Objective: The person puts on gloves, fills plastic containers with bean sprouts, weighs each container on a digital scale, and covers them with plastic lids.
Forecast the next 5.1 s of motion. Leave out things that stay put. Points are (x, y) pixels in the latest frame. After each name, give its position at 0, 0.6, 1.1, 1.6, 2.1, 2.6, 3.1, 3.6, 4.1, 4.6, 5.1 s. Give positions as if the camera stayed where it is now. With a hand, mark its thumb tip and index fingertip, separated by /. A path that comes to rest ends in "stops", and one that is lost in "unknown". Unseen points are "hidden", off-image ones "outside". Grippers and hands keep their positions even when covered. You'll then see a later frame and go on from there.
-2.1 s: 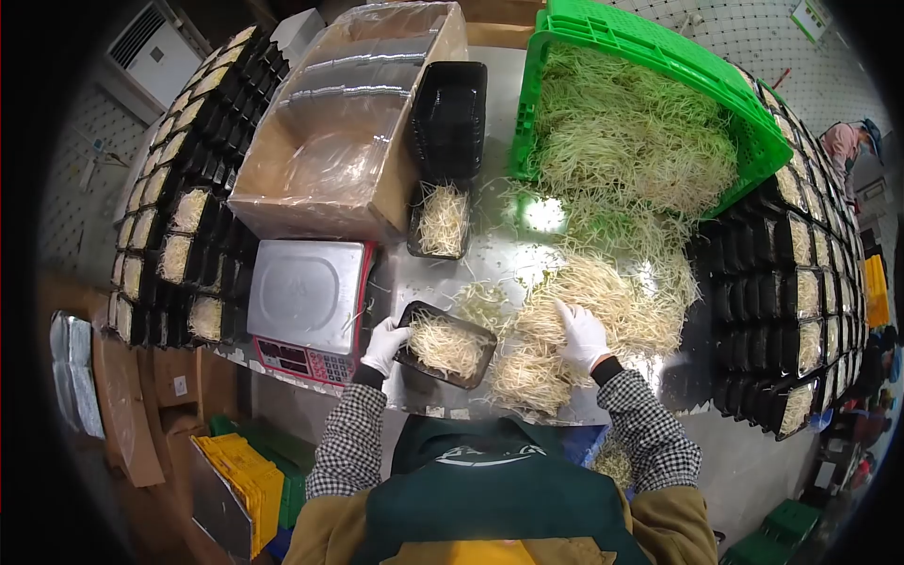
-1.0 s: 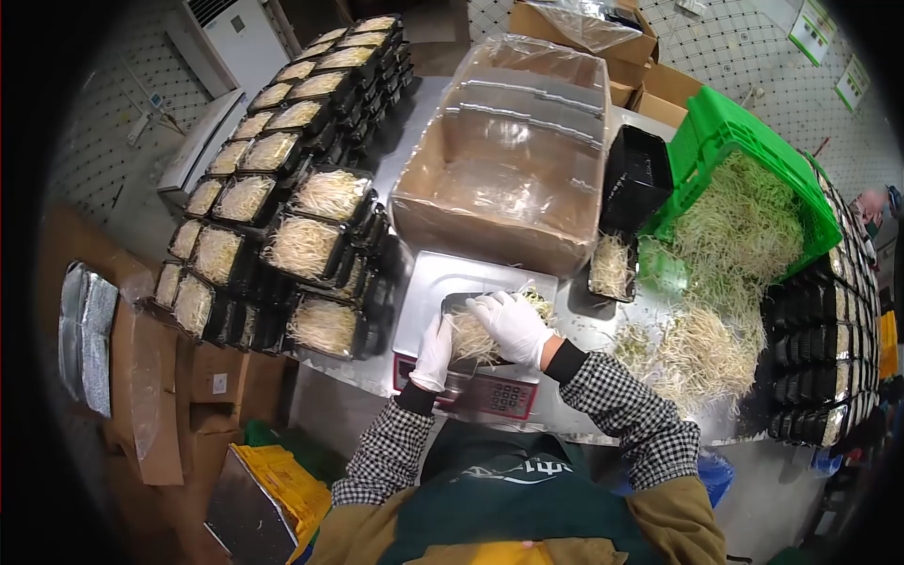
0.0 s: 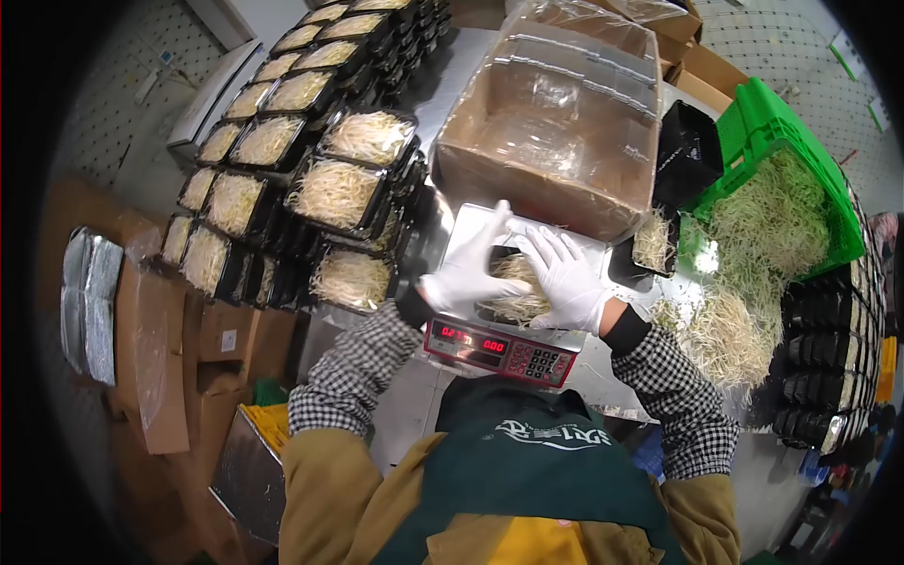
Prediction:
black tray of bean sprouts: (517, 287) (545, 285) (548, 286) (540, 288) (538, 284) (548, 288) (539, 287) (526, 287) (530, 286) (547, 291) (540, 291)
handful of bean sprouts: (520, 287) (557, 285) hidden hidden hidden hidden hidden hidden hidden hidden hidden
left hand: (523, 291)/(507, 209) (547, 318)/(553, 243) (541, 314)/(554, 245) (497, 326)/(490, 231) (542, 315)/(534, 241) (538, 316)/(535, 246) (522, 303)/(502, 235) (576, 294)/(565, 255) (541, 289)/(561, 266) (527, 304)/(532, 260) (518, 313)/(522, 238)
right hand: (541, 316)/(531, 241) (587, 309)/(585, 262) (661, 273)/(655, 261) (603, 279)/(616, 220) (547, 296)/(554, 248) (603, 274)/(600, 267) (562, 293)/(584, 233) (523, 290)/(511, 248) (493, 275)/(487, 269) (673, 242)/(685, 208) (560, 297)/(561, 250)

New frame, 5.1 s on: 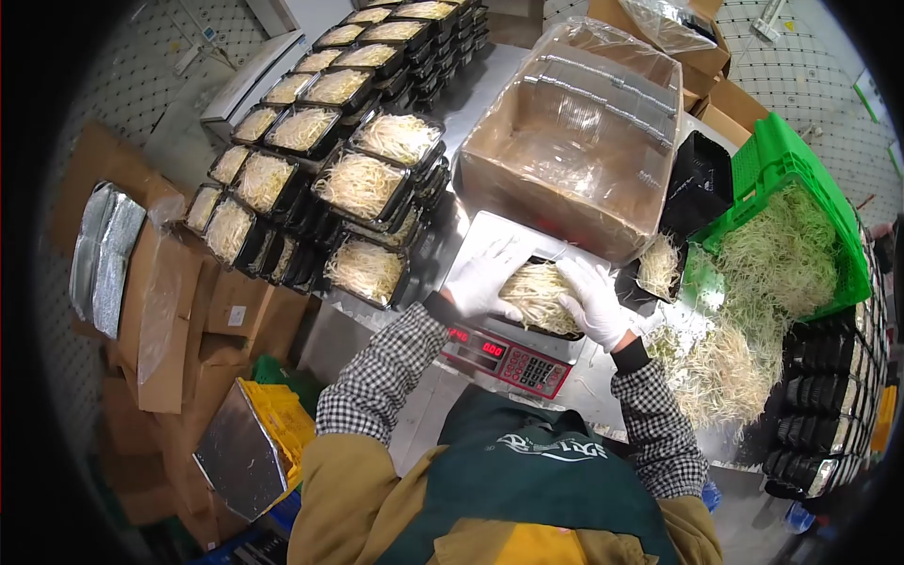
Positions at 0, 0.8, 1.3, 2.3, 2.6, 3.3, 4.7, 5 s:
clear plastic lid: hidden hidden hidden (617, 178) (639, 172) (430, 255) (539, 307) (540, 308)
left hand: (517, 317)/(529, 246) (525, 310)/(537, 249) (517, 316)/(534, 245) (534, 321)/(533, 242) (498, 307)/(503, 248) (424, 277)/(405, 240) (500, 275)/(502, 273) (500, 313)/(486, 309)
right hand: (559, 307)/(565, 261) (539, 325)/(567, 262) (546, 321)/(551, 264) (638, 178)/(637, 175) (669, 171)/(667, 169) (550, 330)/(555, 263) (580, 278)/(578, 276) (586, 321)/(591, 313)

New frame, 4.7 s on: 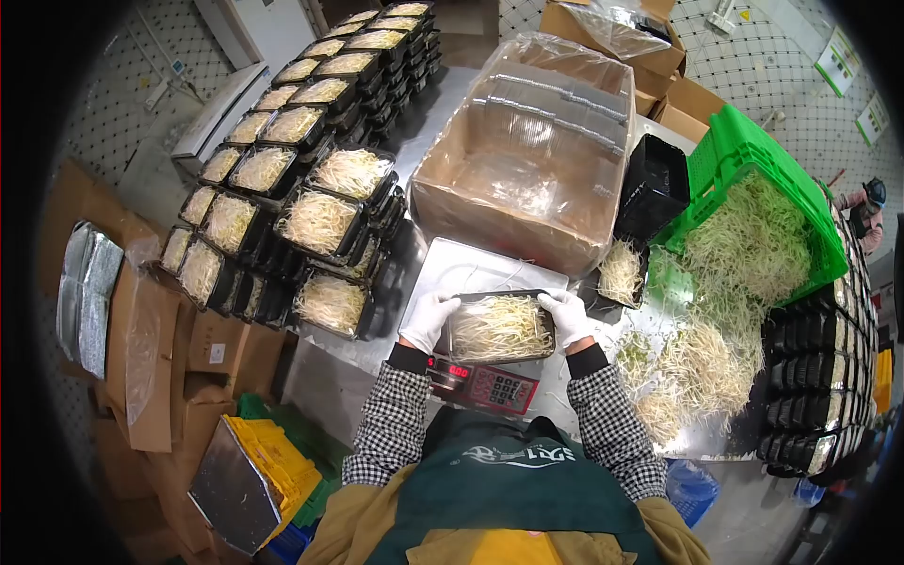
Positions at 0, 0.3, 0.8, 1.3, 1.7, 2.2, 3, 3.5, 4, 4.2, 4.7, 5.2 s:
black tray of bean sprouts: (500, 326) (500, 327) (334, 312) (317, 301) (314, 298) (302, 294) stops
black tray of bean sprouts: (620, 274) (620, 274) (620, 274) (620, 274) (620, 274) (637, 310) (484, 300) (520, 303) (512, 304) (515, 303) (520, 302) (521, 308)
clear plastic lid: (500, 326) (500, 327) (335, 312) (317, 302) (314, 298) (302, 294) stops
handful of bean sprouts: hidden hidden hidden hidden hidden hidden (661, 409) (683, 387) (509, 301) (520, 306) (521, 302) (539, 314)
left hand: (458, 299)/(460, 296) (459, 336)/(448, 333) (296, 332)/(285, 320) (312, 282)/(291, 261) (305, 280)/(288, 258) (560, 349)/(558, 318) (459, 319)/(448, 301) (492, 294)/(485, 262) (510, 307)/(487, 249) (519, 330)/(516, 269) (497, 316)/(502, 238) (529, 326)/(547, 279)
right hand: (537, 294)/(535, 293) (547, 335)/(552, 327) (376, 344)/(382, 338) (350, 315)/(355, 315) (546, 301)/(544, 299) (664, 322)/(660, 317) (649, 435)/(682, 393) (680, 401)/(683, 377) (532, 319)/(527, 282) (530, 318)/(523, 276) (559, 341)/(569, 261) (581, 314)/(579, 303)

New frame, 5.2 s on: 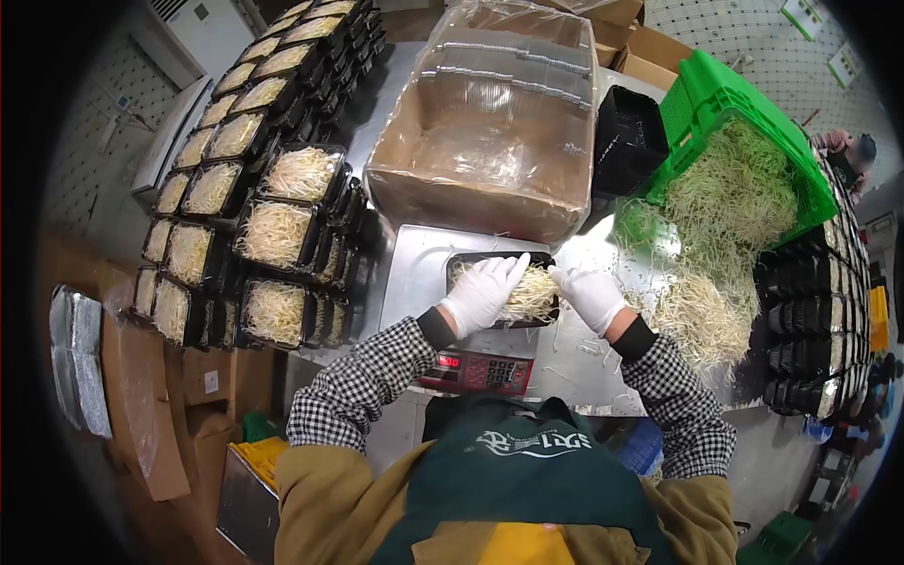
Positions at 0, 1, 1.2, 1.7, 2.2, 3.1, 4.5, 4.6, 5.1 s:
clear plastic lid: hidden hidden hidden hidden hidden (537, 157) (375, 275) (375, 281) (392, 279)
left hand: (514, 307)/(526, 255) (512, 310)/(509, 254) (499, 311)/(505, 254) (493, 324)/(500, 244) (495, 329)/(498, 242) (379, 296)/(362, 258) (325, 322)/(320, 299) (323, 325)/(317, 301) (338, 323)/(334, 300)
right hand: (568, 287)/(564, 274) (507, 282)/(507, 261) (513, 277)/(512, 254) (527, 262)/(522, 253) (532, 309)/(532, 248) (559, 145)/(559, 146) (559, 329)/(565, 331) (564, 317)/(569, 317) (550, 307)/(548, 308)

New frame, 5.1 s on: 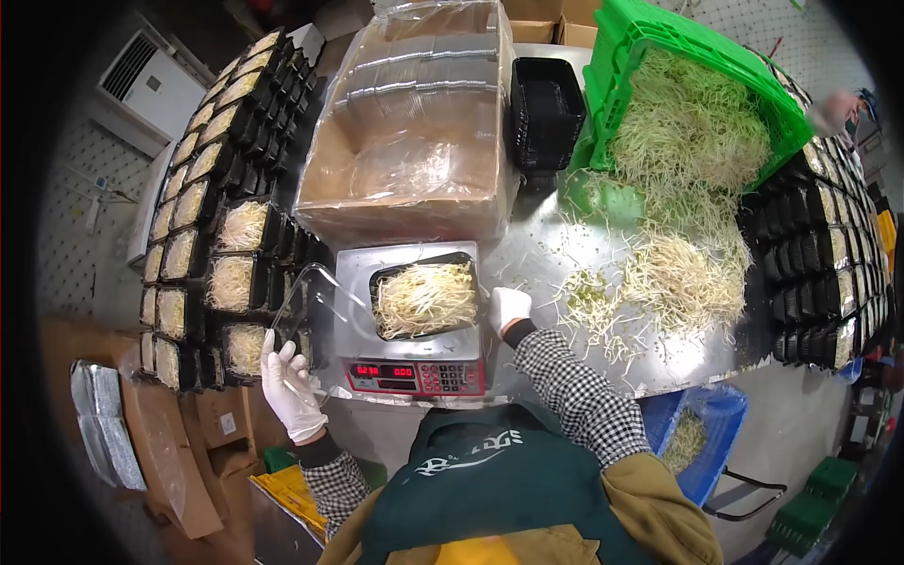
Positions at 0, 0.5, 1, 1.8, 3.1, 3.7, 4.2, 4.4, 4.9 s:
black tray of bean sprouts: (424, 297) (424, 297) (414, 301) (447, 291) (433, 300) (412, 313) (234, 349) (229, 345) (235, 337)
clear plastic lid: (311, 307) (305, 319) (372, 353) (445, 291) (432, 301) (410, 314) (234, 349) (229, 345) (235, 337)
left hand: (268, 352)/(268, 333) (269, 361)/(269, 343) (325, 358)/(326, 343) (424, 285)/(399, 248) (372, 286)/(369, 286) (367, 338)/(367, 336) (201, 367)/(205, 363) (209, 392)/(218, 381) (242, 363)/(255, 340)
right hand: (497, 302)/(498, 303) (466, 289)/(468, 281) (437, 325)/(425, 279) (455, 255)/(452, 242) (457, 283)/(474, 264) (372, 288)/(370, 265) (225, 335)/(215, 318) (224, 287)/(216, 256) (216, 288)/(216, 233)

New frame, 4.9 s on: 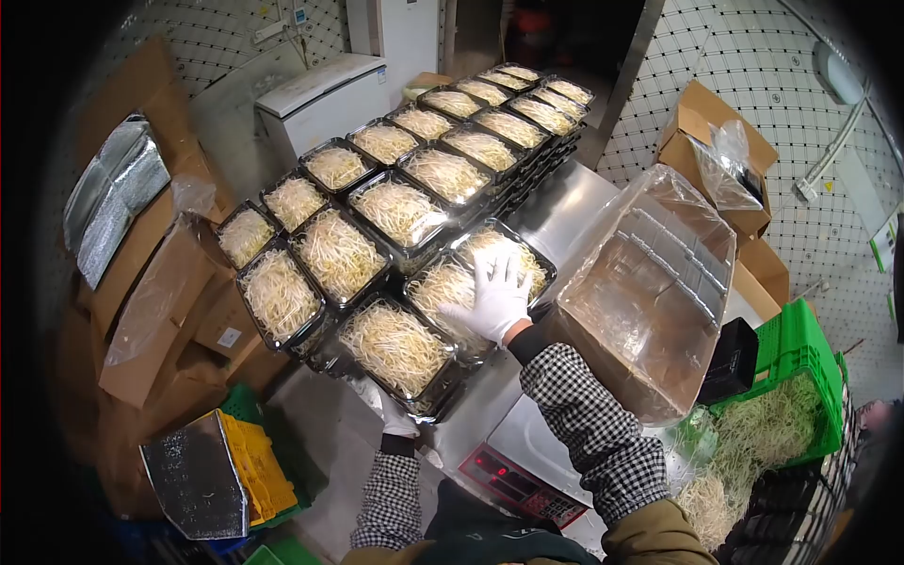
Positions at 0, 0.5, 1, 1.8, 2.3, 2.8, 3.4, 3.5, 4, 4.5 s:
black tray of bean sprouts: (394, 347) (452, 297) (482, 260) (516, 256) (514, 250) (514, 250) hidden hidden hidden hidden
clear plastic lid: (394, 347) (452, 297) (482, 260) (516, 256) (514, 250) (514, 250) hidden hidden hidden hidden
stacks of lidded sprout trays: (452, 308) (506, 257) (534, 232) (540, 227) (542, 223) (542, 223) hidden hidden hidden hidden
bunch of bean sprouts: hidden hidden hidden hidden hidden hidden (729, 527) (735, 526) (746, 500) (750, 498)
left hand: (371, 372)/(397, 358) (439, 319)/(456, 311) (476, 289)/(493, 284) (469, 286)/(470, 280) (465, 285)/(480, 290) (674, 495)/(695, 455) (718, 531)/(736, 517) (729, 523)/(738, 515) (737, 497)/(751, 484) (744, 484)/(748, 479)
right hand: (444, 304)/(485, 252) (505, 248)/(530, 206) (537, 212)/(552, 182) (504, 269)/(492, 245) (537, 361)/(547, 327) (675, 551)/(715, 545) (726, 540)/(746, 518) (733, 535)/(752, 515) (738, 518)/(760, 491) (749, 513)/(757, 502)

